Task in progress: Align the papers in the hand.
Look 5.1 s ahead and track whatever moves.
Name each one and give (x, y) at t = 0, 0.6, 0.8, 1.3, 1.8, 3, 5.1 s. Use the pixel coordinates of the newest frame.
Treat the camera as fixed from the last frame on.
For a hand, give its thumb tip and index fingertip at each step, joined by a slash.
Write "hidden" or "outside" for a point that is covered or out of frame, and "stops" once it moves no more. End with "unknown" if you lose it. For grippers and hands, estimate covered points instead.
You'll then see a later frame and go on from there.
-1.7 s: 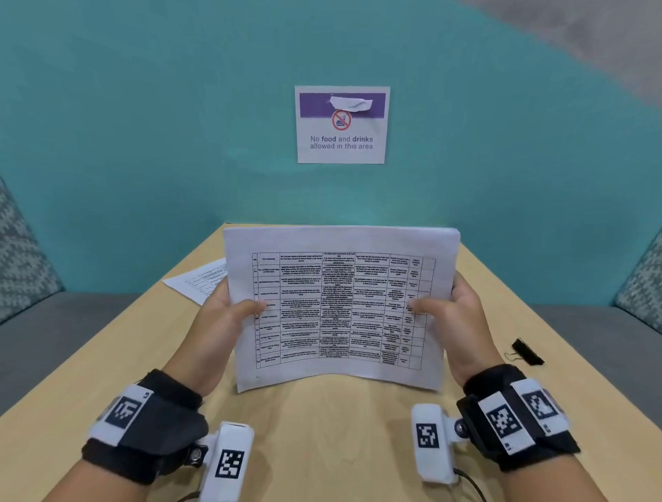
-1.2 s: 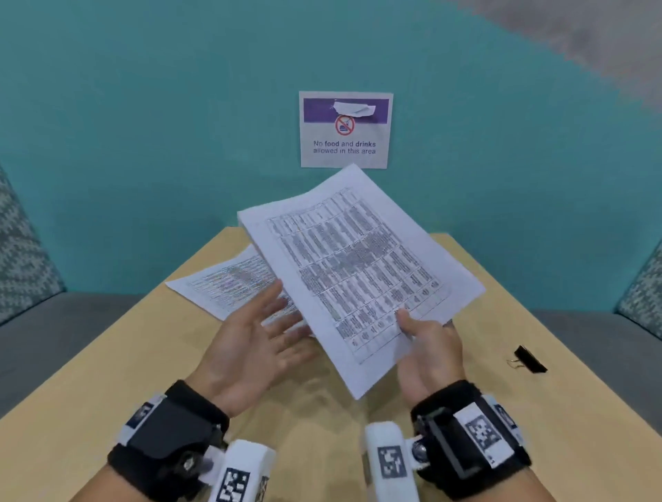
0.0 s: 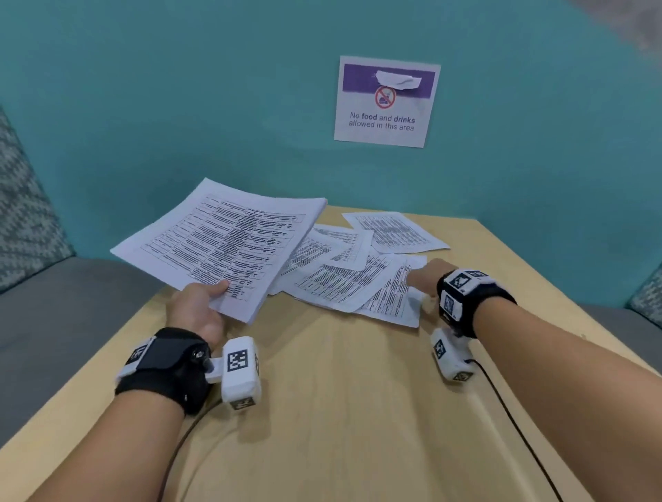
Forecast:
stack of printed papers: (228, 243) (200, 241) (203, 241) (190, 238) (190, 238) (230, 247) (264, 264)
bunch of loose printed sheets: (346, 274) (314, 267) (309, 266) (320, 289) (360, 356) (375, 364) (328, 352)
single printed sheet: (395, 231) (395, 231) (395, 231) (395, 231) (395, 231) (371, 232) (355, 292)
left hand: (232, 289)/(225, 283) (212, 281)/(203, 282) (213, 281)/(205, 280) (204, 279)/(206, 282) (206, 281)/(213, 281) (230, 292)/(216, 285) (254, 303)/(247, 293)
right hand: (402, 281)/(414, 291) (344, 251)/(371, 250) (301, 262)/(331, 246) (319, 306)/(336, 279) (371, 356)/(377, 325) (372, 248)/(388, 253) (381, 308)/(393, 302)

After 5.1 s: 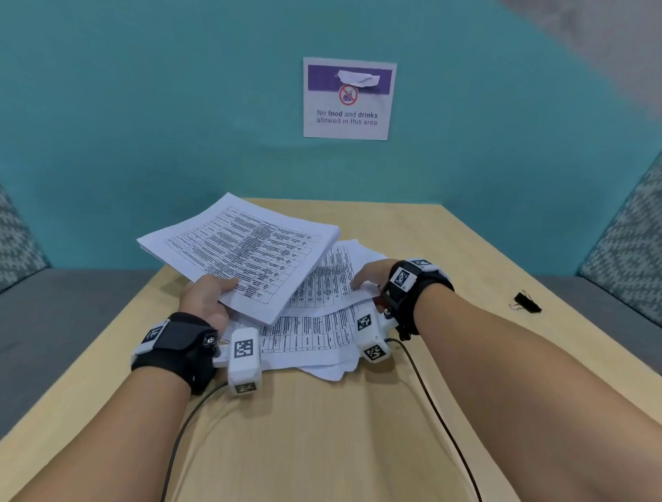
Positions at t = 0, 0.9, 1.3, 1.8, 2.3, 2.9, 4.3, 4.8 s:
stack of printed papers: (245, 252) (272, 274) (271, 292) (288, 301) (293, 303) (323, 232) (354, 206) (359, 219)
bunch of loose printed sheets: (310, 329) (406, 239) (352, 268) (310, 329) (303, 336) (322, 306) hidden hidden
single printed sheet: (333, 277) (458, 180) (366, 216) (313, 266) (305, 272) (342, 186) hidden hidden
left hand: (239, 287)/(232, 280) (242, 295)/(240, 266) (244, 303)/(250, 284) (258, 276)/(255, 279) (246, 313)/(259, 293) (276, 260)/(276, 229) (319, 241)/(312, 214) (316, 242)/(317, 228)
right hand: (353, 281)/(365, 277) (482, 229)/(490, 227) (399, 247)/(404, 253) (361, 290)/(364, 281) (367, 281)/(374, 283) (379, 256)/(371, 247) (404, 250)/(404, 234) (400, 249)/(402, 233)

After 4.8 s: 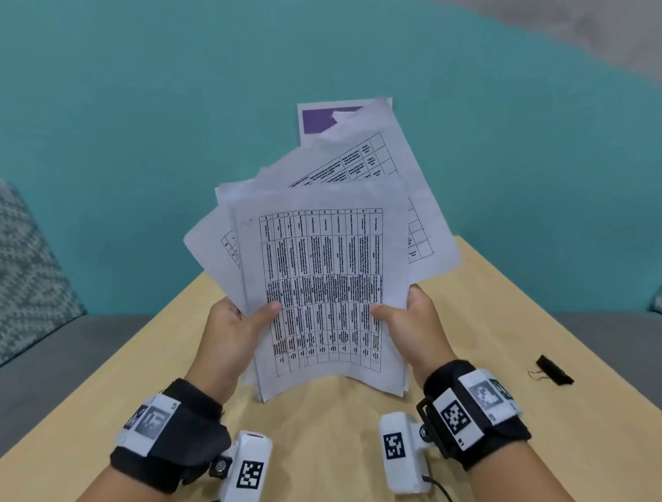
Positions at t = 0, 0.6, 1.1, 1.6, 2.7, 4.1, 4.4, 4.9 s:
stack of printed papers: (323, 274) (270, 260) (340, 276) (329, 301) (325, 299) (318, 307) (358, 308) (390, 316)
left hand: (273, 304)/(276, 287) (246, 302)/(252, 285) (159, 251)/(237, 253) (254, 308)/(252, 294) (233, 281)/(228, 256) (206, 253)/(217, 253) (152, 256)/(153, 268) (155, 305)/(156, 311)
right hand: (373, 307)/(373, 288) (348, 303)/(343, 292) (396, 307)/(393, 292) (398, 298)/(396, 288) (404, 288)/(403, 268) (392, 306)/(390, 277) (423, 311)/(412, 281) (429, 328)/(429, 308)

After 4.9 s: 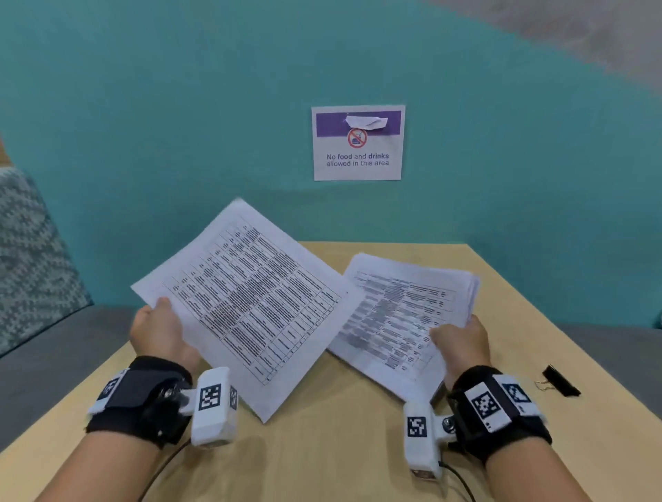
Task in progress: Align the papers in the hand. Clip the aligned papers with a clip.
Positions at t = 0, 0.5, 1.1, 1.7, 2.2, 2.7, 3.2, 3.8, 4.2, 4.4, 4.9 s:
stack of printed papers: (398, 321) (367, 324) (333, 305) (352, 293) (355, 299) (356, 312) (352, 318) (349, 310) (347, 315) (366, 288) (334, 293)
left hand: (168, 299)/(169, 305) (235, 307)/(215, 308) (256, 304)/(231, 290) (270, 313)/(281, 287) (272, 327)/(274, 290) (294, 315)/(286, 285) (277, 307)/(282, 287) (264, 302)/(276, 275) (267, 313)/(270, 290) (259, 281)/(241, 282) (294, 299)/(295, 291)
right hand: (437, 335)/(437, 314) (377, 344)/(374, 329) (389, 322)/(391, 301) (419, 291)/(420, 276) (427, 292)/(430, 276) (440, 310)/(431, 295) (433, 300)/(425, 289) (431, 290)/(420, 276) (415, 310)/(414, 279) (429, 301)/(431, 273) (374, 330)/(386, 306)

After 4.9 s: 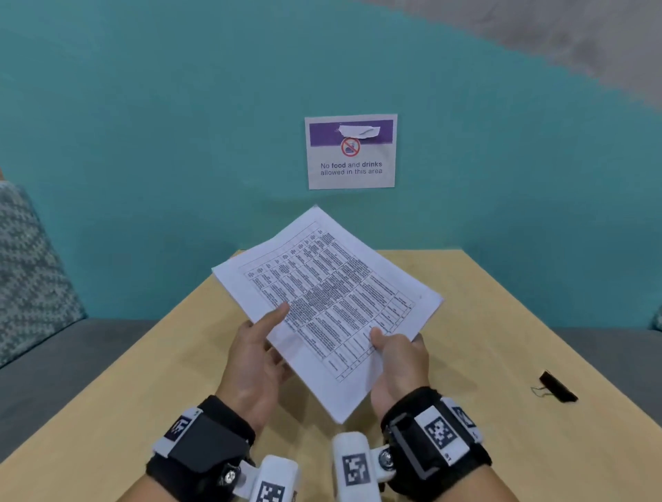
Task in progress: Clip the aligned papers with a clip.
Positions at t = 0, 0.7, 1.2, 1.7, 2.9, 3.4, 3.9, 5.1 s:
stack of printed papers: (329, 302) (314, 310) (330, 308) (335, 309) (348, 346) (343, 327) (346, 318) (347, 311)
left hand: (288, 310)/(289, 301) (266, 315)/(258, 279) (281, 313)/(275, 280) (279, 310)/(283, 280) (301, 353)/(300, 314) (298, 335)/(293, 298) (300, 324)/(297, 295) (304, 324)/(299, 295)
right hand: (370, 339)/(381, 315) (378, 297)/(394, 273) (385, 305)/(376, 286) (390, 308)/(379, 292) (508, 349)/(513, 343) (433, 303)/(429, 296) (409, 316)/(404, 284) (395, 328)/(392, 301)

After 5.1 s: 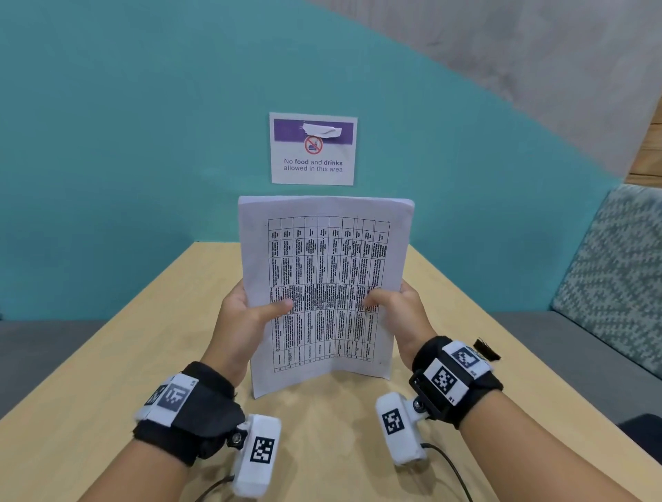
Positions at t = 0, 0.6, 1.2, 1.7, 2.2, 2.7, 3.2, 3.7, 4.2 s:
stack of printed papers: (325, 292) (321, 309) (325, 324) (324, 327) (327, 328) (331, 325) (329, 328) (335, 330) (337, 332)
black binder clip: (486, 351) (484, 351) (482, 352) (433, 322) (414, 255) (391, 229) (389, 229) (372, 231) (372, 232)
left hand: (287, 305)/(280, 278) (283, 311)/(281, 287) (287, 324)/(286, 303) (286, 326)/(287, 304) (289, 324)/(289, 302) (300, 313)/(295, 300) (297, 312)/(295, 295) (297, 316)/(298, 291) (297, 321)/(297, 291)
right hand: (366, 305)/(364, 283) (372, 315)/(367, 297) (483, 335)/(479, 340) (449, 313)/(443, 322) (414, 259)/(428, 241) (400, 237)/(409, 221) (410, 225)/(419, 212) (385, 231)/(396, 209) (378, 217)/(362, 204)

